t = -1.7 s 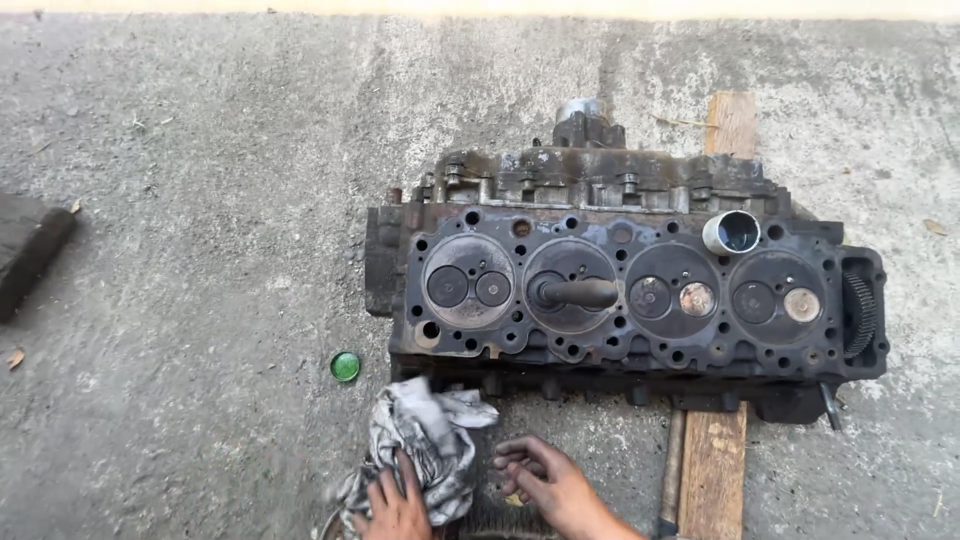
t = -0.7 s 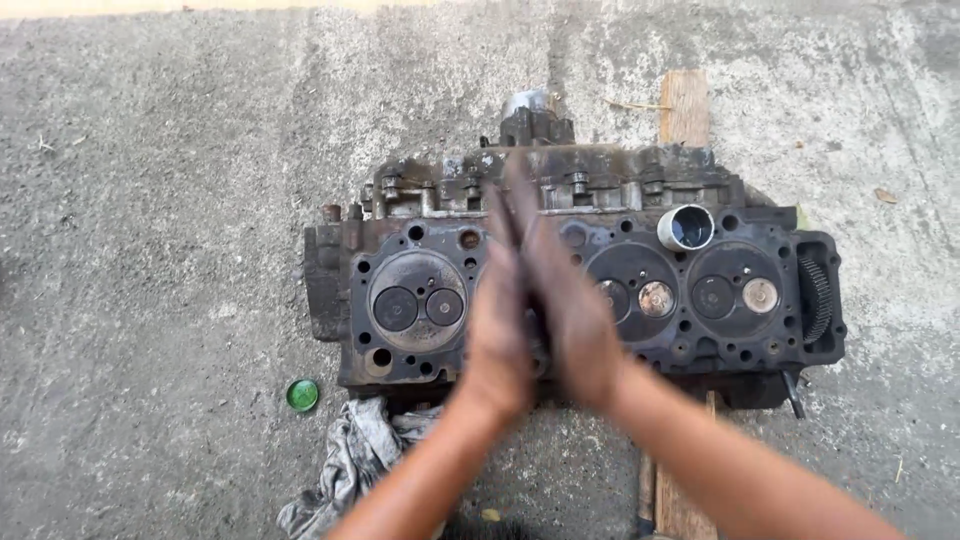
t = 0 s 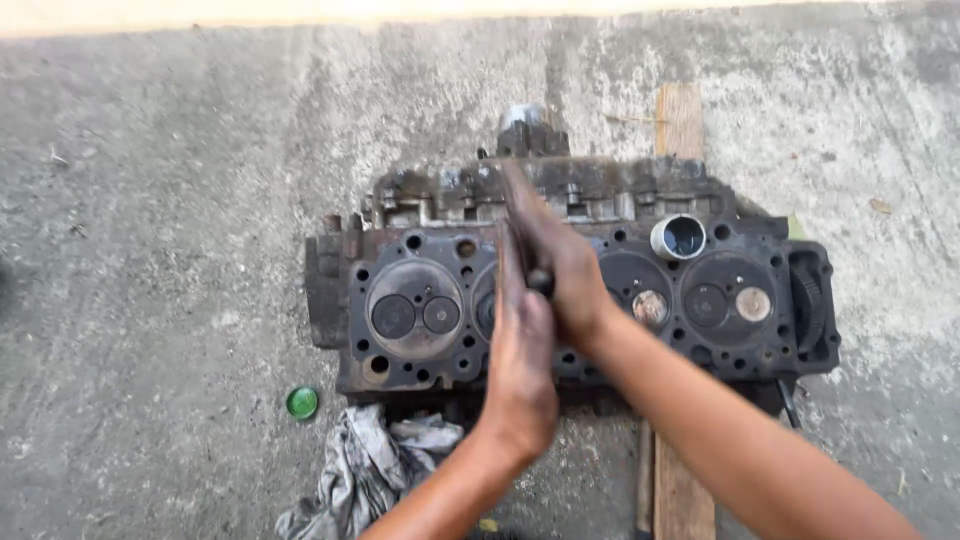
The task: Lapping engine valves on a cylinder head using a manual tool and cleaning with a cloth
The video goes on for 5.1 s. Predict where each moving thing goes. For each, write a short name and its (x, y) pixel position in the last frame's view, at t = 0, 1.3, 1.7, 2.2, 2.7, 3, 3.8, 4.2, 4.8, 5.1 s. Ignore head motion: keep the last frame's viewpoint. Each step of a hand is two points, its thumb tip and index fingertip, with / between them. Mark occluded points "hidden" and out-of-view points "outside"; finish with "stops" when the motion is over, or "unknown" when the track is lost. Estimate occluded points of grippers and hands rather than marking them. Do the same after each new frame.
dark valve lapping stick with suction cup: (538, 282) (535, 319) (490, 301) (497, 310) (540, 338) (500, 314) (558, 331) (573, 328) (537, 333) (512, 310)
left hand: (539, 303)/(520, 208) (522, 330)/(516, 266) (427, 271)/(456, 227) (437, 224)/(458, 187) (439, 248)/(458, 211) (452, 252)/(482, 211) (530, 323)/(547, 263) (543, 327)/(555, 267) (495, 307)/(520, 246) (450, 246)/(486, 203)
right hand: (531, 192)/(498, 156) (554, 239)/(563, 185) (494, 301)/(495, 253) (489, 340)/(504, 288) (529, 286)/(529, 247) (502, 304)/(514, 257) (548, 275)/(538, 234) (562, 267)/(564, 228) (509, 257)/(515, 268) (514, 297)/(519, 254)

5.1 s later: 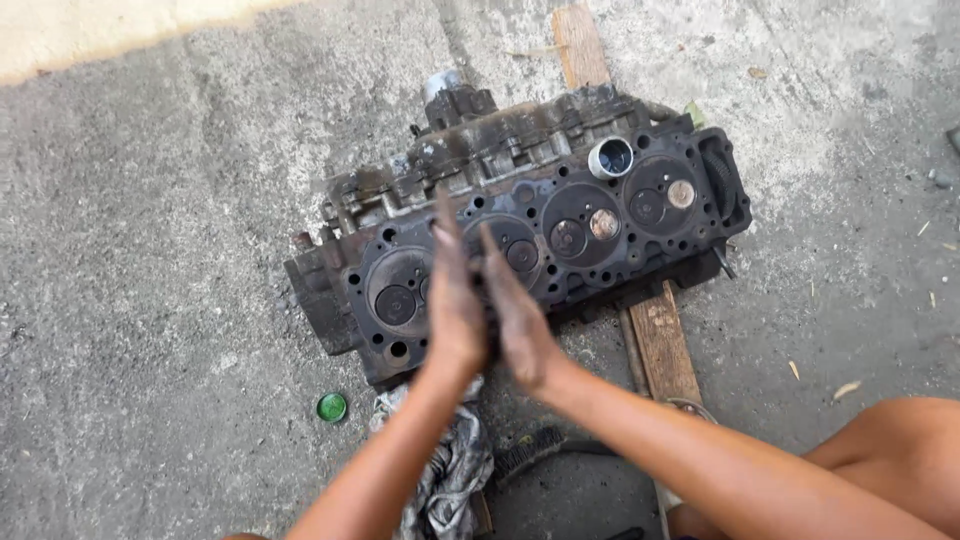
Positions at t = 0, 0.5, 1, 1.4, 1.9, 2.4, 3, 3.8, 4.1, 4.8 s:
dark valve lapping stick with suction cup: (477, 270) (532, 265) (475, 262) (494, 257) (513, 262) (501, 254) (499, 272) (480, 253) (494, 261) (482, 258)
left hand: (434, 233)/(440, 188) (525, 284)/(510, 239) (432, 239)/(437, 196) (455, 246)/(457, 201) (517, 271)/(511, 221) (471, 236)/(479, 206) (485, 261)/(480, 230) (444, 214)/(443, 174) (478, 240)/(477, 194) (534, 295)/(518, 249)
right hand: (493, 258)/(478, 222) (537, 213)/(514, 186) (488, 267)/(482, 237) (561, 216)/(532, 200) (549, 212)/(526, 197) (506, 255)/(497, 228) (510, 266)/(493, 251) (503, 270)/(495, 236) (526, 245)/(508, 217) (497, 255)/(479, 224)

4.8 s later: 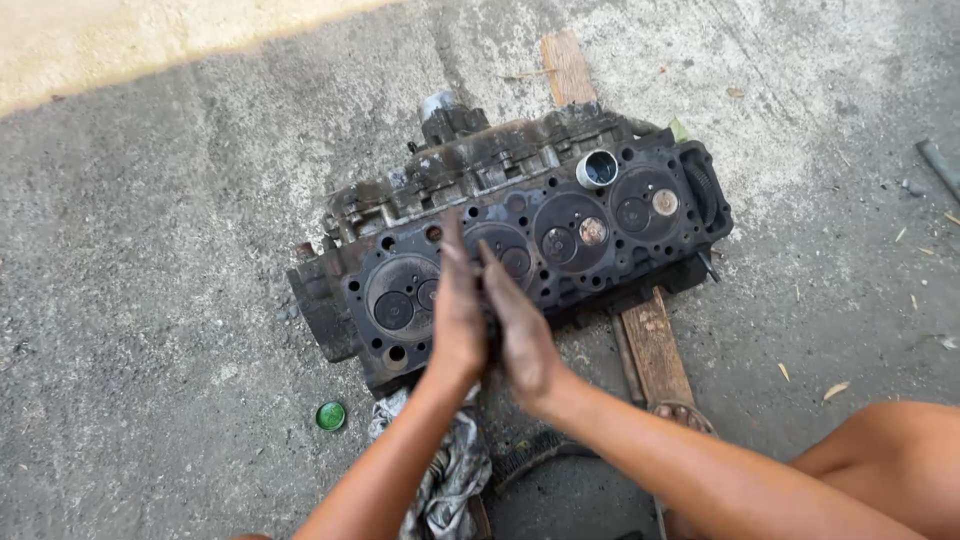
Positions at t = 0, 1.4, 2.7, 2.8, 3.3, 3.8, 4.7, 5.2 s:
dark valve lapping stick with suction cup: (477, 272) (503, 255) (486, 279) (496, 263) (475, 293) (496, 280) (507, 287) (465, 298)
left hand: (527, 305)/(512, 263) (484, 216)/(474, 169) (445, 271)/(416, 207) (459, 260)/(426, 199) (409, 255)/(378, 195) (484, 285)/(449, 222) (479, 268)/(451, 215) (422, 277)/(388, 220)
right hand: (491, 268)/(474, 240) (484, 224)/(448, 190) (473, 250)/(423, 207) (476, 218)/(436, 171) (491, 294)/(451, 244) (487, 228)/(446, 198) (502, 285)/(456, 223) (488, 286)/(439, 251)

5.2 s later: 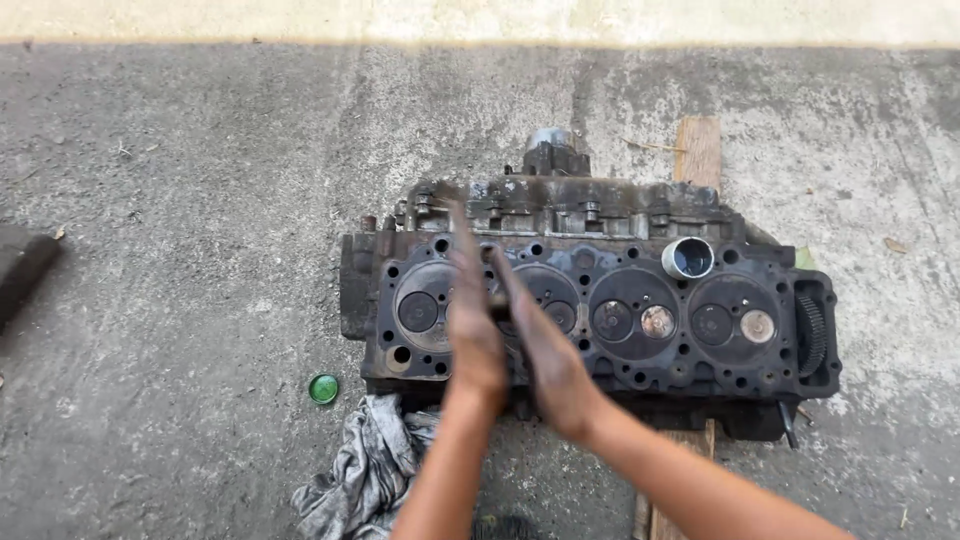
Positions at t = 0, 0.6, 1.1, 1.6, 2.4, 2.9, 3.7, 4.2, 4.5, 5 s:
dark valve lapping stick with suction cup: (497, 303) (536, 286) (503, 314) (493, 313) (492, 315) (501, 314) (523, 293) (527, 292) (531, 292) (535, 292)
stained grey-white cloth: (367, 471) (367, 471) (367, 471) (367, 471) (367, 471) (381, 480) (423, 445) (428, 443) (434, 437) (421, 455)
left hand: (457, 259)/(455, 200) (520, 283)/(508, 227) (517, 346)/(502, 311) (498, 310)/(502, 306) (497, 304)/(501, 302) (401, 446)/(378, 433) (546, 357)/(540, 318) (529, 352)/(525, 320) (524, 353)/(525, 319) (500, 365)/(477, 333)
right hand: (523, 299)/(494, 250) (535, 242)/(510, 194) (507, 260)/(515, 318) (501, 261)/(498, 319) (501, 238)/(490, 289) (489, 252)/(507, 302) (551, 204)/(539, 265) (543, 206)/(525, 267) (538, 210)/(526, 273) (539, 204)/(525, 264)

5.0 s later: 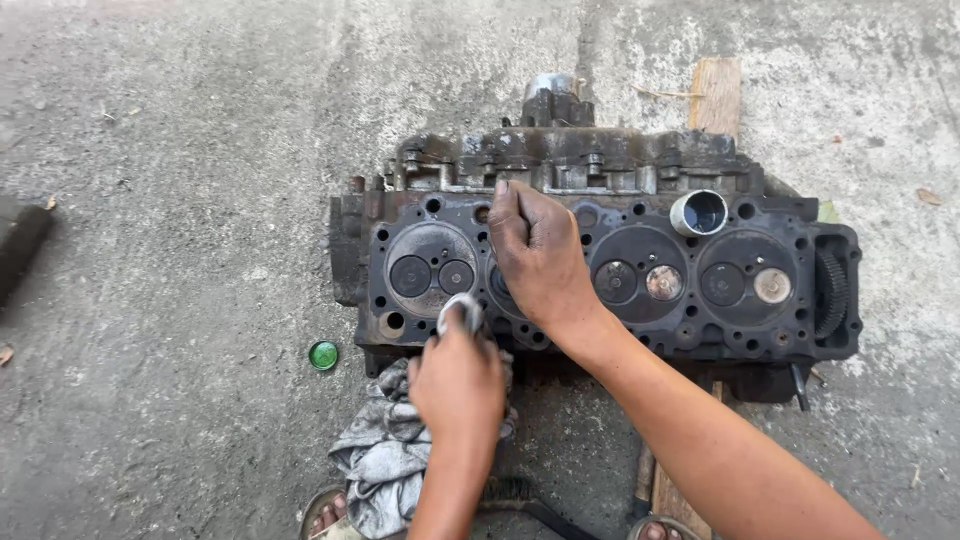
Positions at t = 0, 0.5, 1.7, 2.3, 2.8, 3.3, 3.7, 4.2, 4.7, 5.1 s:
dark valve lapping stick with suction cup: (510, 274) (507, 269) (510, 262) (507, 274) (504, 284) (504, 273) (503, 272) (485, 267) (497, 280) (498, 282)
stained grey-white cloth: (393, 442) (402, 411) (410, 418) (391, 426) (378, 435) (405, 434) (416, 433) (423, 421) (410, 442) (383, 444)
left hand: (486, 346)/(464, 313) (456, 279)/(420, 253) (540, 328)/(473, 294) (530, 314)/(469, 246) (510, 338)/(460, 271) (563, 370)/(515, 302) (580, 368)/(568, 311) (632, 285)/(597, 269) (545, 343)/(508, 318) (485, 272)/(449, 245)
right hand: (513, 178)/(500, 244) (526, 182)/(510, 249) (517, 197)/(520, 241) (485, 218)/(491, 278) (536, 215)/(528, 267) (552, 214)/(535, 273) (524, 190)/(524, 242) (497, 201)/(507, 250) (492, 209)/(505, 244) (521, 202)/(514, 254)

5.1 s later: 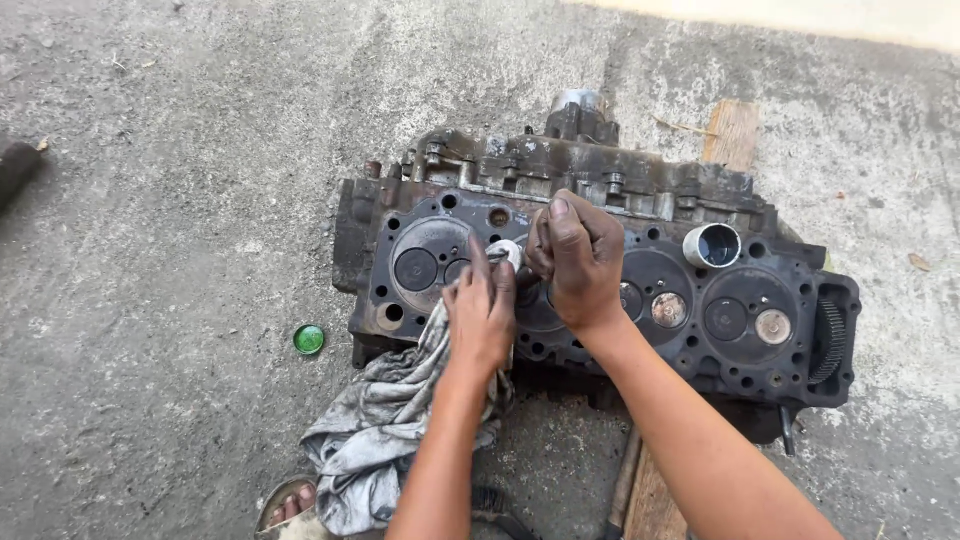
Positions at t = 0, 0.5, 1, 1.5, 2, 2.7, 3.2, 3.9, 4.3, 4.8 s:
dark valve lapping stick with suction cup: (530, 276) (522, 274) (528, 275) (527, 264) (526, 252) (539, 259) (566, 263) (564, 265) (580, 266) (540, 276)
stained grey-white cloth: (386, 428) (381, 433) (367, 440) (399, 397) stops
left hand: (508, 265)/(470, 234) (498, 358)/(469, 309) (474, 380)/(468, 349) (551, 245)/(538, 206) (485, 161)/(477, 105) (525, 204)/(525, 140) (533, 234)/(522, 173) (527, 234)/(519, 164) (584, 277)/(566, 202) (505, 201)/(504, 149)
right hand: (565, 197)/(549, 250) (551, 218)/(548, 257) (564, 208)/(540, 247) (562, 198)/(546, 239) (540, 293)/(538, 211) (565, 269)/(553, 196) (567, 228)/(557, 159) (554, 241)/(545, 185) (588, 209)/(577, 150) (553, 284)/(531, 221)

